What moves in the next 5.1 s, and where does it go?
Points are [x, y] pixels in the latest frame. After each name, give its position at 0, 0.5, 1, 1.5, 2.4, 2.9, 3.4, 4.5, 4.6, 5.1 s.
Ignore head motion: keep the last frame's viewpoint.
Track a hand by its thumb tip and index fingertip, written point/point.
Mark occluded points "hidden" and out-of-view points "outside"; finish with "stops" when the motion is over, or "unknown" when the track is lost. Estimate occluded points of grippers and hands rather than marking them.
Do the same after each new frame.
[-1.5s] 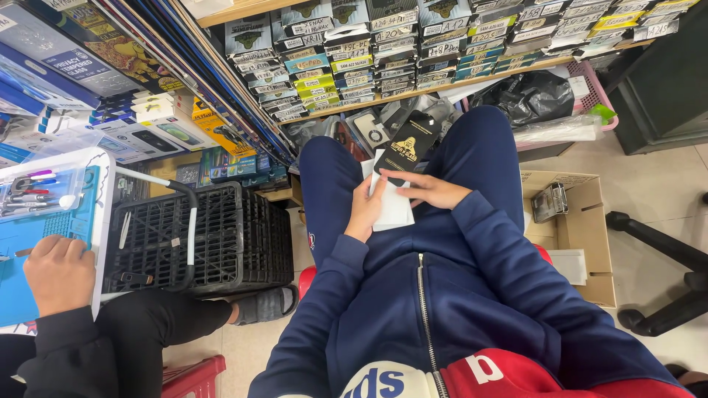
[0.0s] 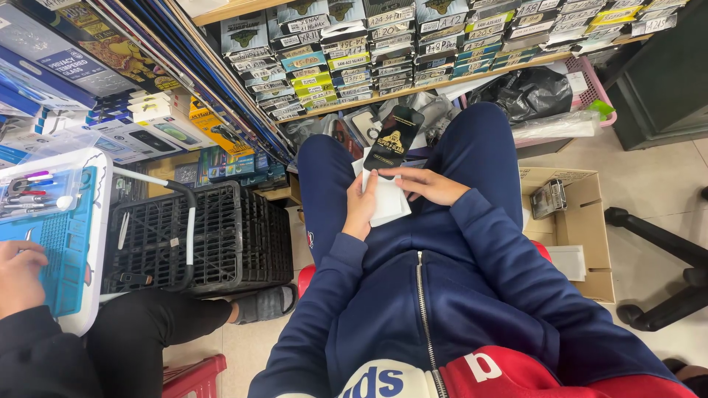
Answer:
black screen protector with gold logo: [393, 139] [398, 147] [396, 143] [404, 147] [412, 154] [411, 149] [402, 147] [395, 142] stops
left hand: [380, 170]/[384, 169] [387, 168]/[390, 170] [384, 171]/[388, 170] [391, 171]/[393, 170] [397, 174]/[398, 172] [391, 174]/[394, 172] [387, 172]/[390, 170] [381, 170]/[387, 171] [384, 170]/[386, 168] [379, 169]/[380, 167]
right hand: [393, 181]/[378, 171] [423, 142]/[414, 134] [394, 179]/[381, 165] [425, 139]/[424, 121] [421, 144]/[427, 116] [401, 165]/[390, 152] [389, 183]/[376, 166] [407, 161]/[392, 159] [417, 144]/[408, 133] [398, 172]/[384, 159]

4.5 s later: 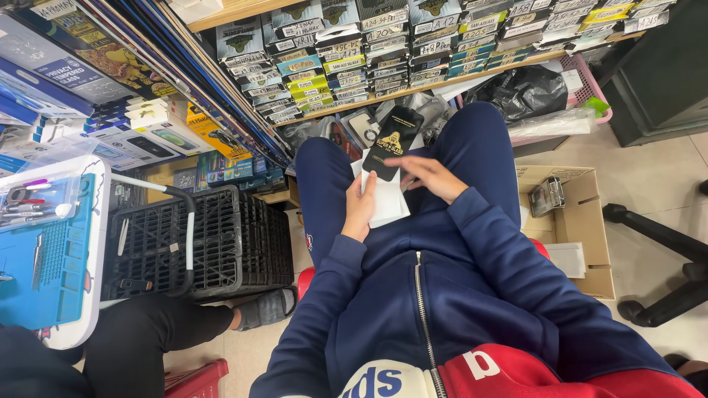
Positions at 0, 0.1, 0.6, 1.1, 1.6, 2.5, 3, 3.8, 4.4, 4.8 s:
black screen protector with gold logo: [392, 143] [394, 146] [390, 143] [389, 142] [407, 151] [409, 151] [410, 150] [423, 127] [408, 153] [415, 146]
left hand: [378, 171]/[384, 171] [381, 171]/[384, 169] [376, 171]/[377, 168] [376, 170]/[379, 167] [391, 175]/[394, 175] [390, 173]/[392, 169] [389, 164]/[393, 167] [391, 175]/[393, 176] stops
right hand: [403, 161]/[388, 160] [413, 144]/[404, 134] [395, 173]/[381, 160] [409, 156]/[395, 158] [404, 155]/[404, 128] [429, 137]/[436, 124] [419, 145]/[416, 143] [437, 132]/[431, 132] [417, 142]/[411, 146] [425, 143]/[441, 114]

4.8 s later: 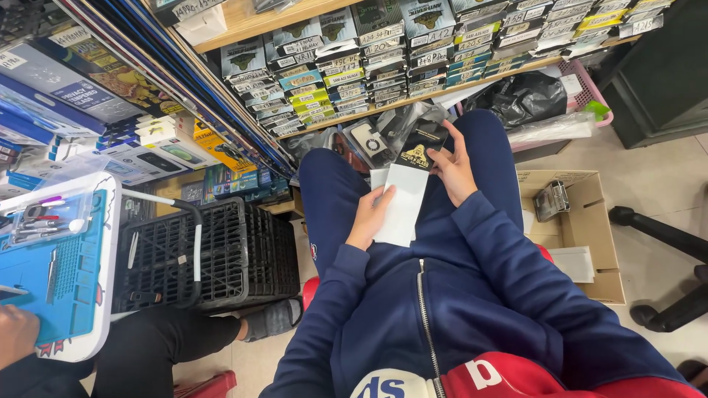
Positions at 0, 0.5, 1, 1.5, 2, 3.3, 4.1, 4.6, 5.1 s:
white paper sleeve: [400, 205] [401, 203] [395, 202] [449, 151] [593, 194] hidden [568, 269] stops
stack of white paper sleeves: [382, 190] [380, 191] [377, 190] [391, 204] [389, 206] [388, 205] [394, 203] [399, 197] [399, 203]
left hand: [399, 187]/[400, 188] [400, 184]/[400, 186] [390, 182]/[394, 185] [384, 181]/[399, 182] [379, 187]/[395, 187] [380, 190]/[390, 180] [398, 188]/[392, 169] [399, 186]/[399, 182] [404, 190]/[404, 189]
right hand: [427, 151]/[442, 123] [423, 156]/[419, 145] [410, 169]/[405, 165] [471, 127]/[474, 122] [629, 188]/[634, 197] [571, 189]/[573, 183] [412, 167]/[410, 156] [422, 152]/[414, 159] [413, 164]/[412, 174]

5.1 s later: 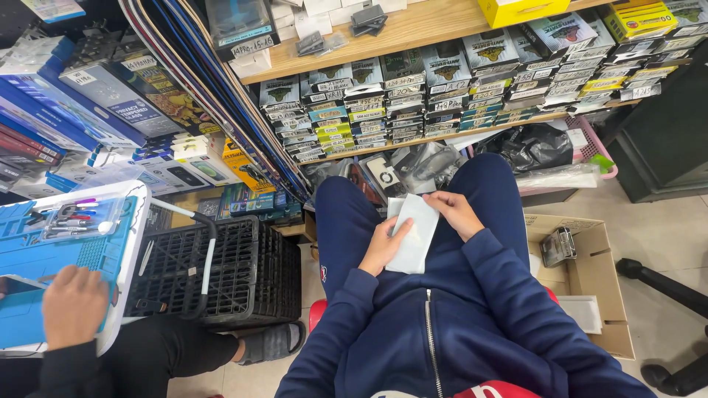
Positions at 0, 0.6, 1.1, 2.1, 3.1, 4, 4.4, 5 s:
black screen protector with gold logo: hidden [430, 195] [431, 189] [431, 186] [430, 186] [440, 174] [427, 191] [426, 196]
left hand: [417, 221]/[417, 220] [420, 223]/[419, 227] [415, 220]/[415, 224] [416, 218]/[417, 224] [415, 216]/[416, 231] [402, 213]/[410, 216] stops
right hand: [426, 198]/[425, 207] [433, 185]/[431, 193] [431, 188]/[430, 199] [425, 189]/[423, 195] [421, 192]/[419, 202] [454, 171]/[439, 175] [432, 186]/[430, 197] [425, 190]/[462, 159]

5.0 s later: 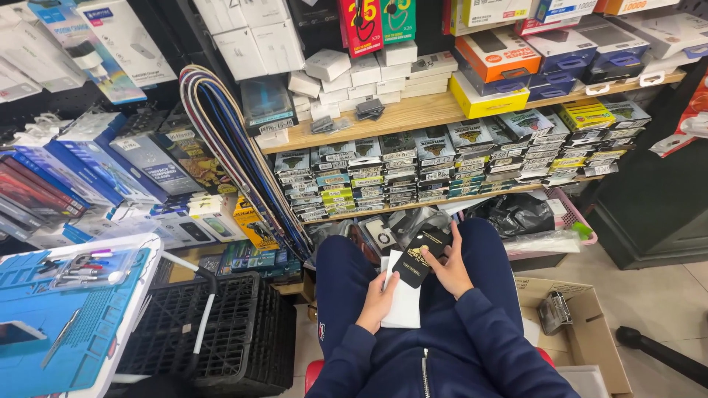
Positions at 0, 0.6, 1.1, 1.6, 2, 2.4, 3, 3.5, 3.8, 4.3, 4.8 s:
black screen protector with gold logo: [421, 255] [418, 254] [419, 251] [411, 250] [417, 254] [406, 246] [416, 251] [398, 243] [400, 242] [413, 250] [413, 249]
left hand: [405, 271]/[407, 270] [399, 272]/[403, 273] [399, 271]/[399, 267] [395, 270]/[396, 267] [400, 271]/[401, 269] [390, 267]/[392, 265] [400, 270]/[399, 266] [388, 267]/[387, 265] [389, 268]/[389, 265] [400, 271]/[400, 268] [399, 270]/[399, 269]
right hand: [421, 250]/[453, 222] [408, 265]/[401, 252] [401, 283]/[389, 269] [405, 274]/[395, 259] [428, 245]/[430, 227] [405, 280]/[393, 272] [433, 244]/[441, 225] [407, 272]/[398, 261] [411, 270]/[402, 271] [412, 262]/[406, 246] [418, 256]/[407, 254]

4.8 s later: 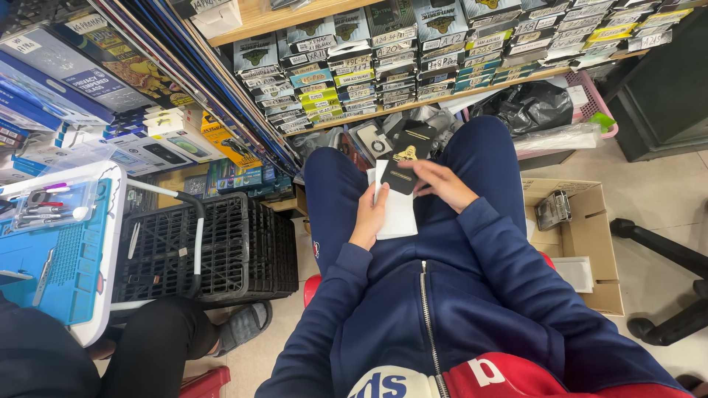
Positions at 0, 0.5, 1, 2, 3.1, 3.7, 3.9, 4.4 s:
black screen protector with gold logo: [408, 157] [412, 159] [423, 167] [408, 157] [411, 159] [395, 151] [397, 152] [417, 161]
right hand: [415, 164]/[402, 163] [400, 194]/[388, 170] [434, 151]/[440, 125] [398, 195]/[385, 182] [424, 153]/[417, 142] [403, 188]/[392, 192] [414, 168]/[400, 171] [426, 155]/[425, 149]

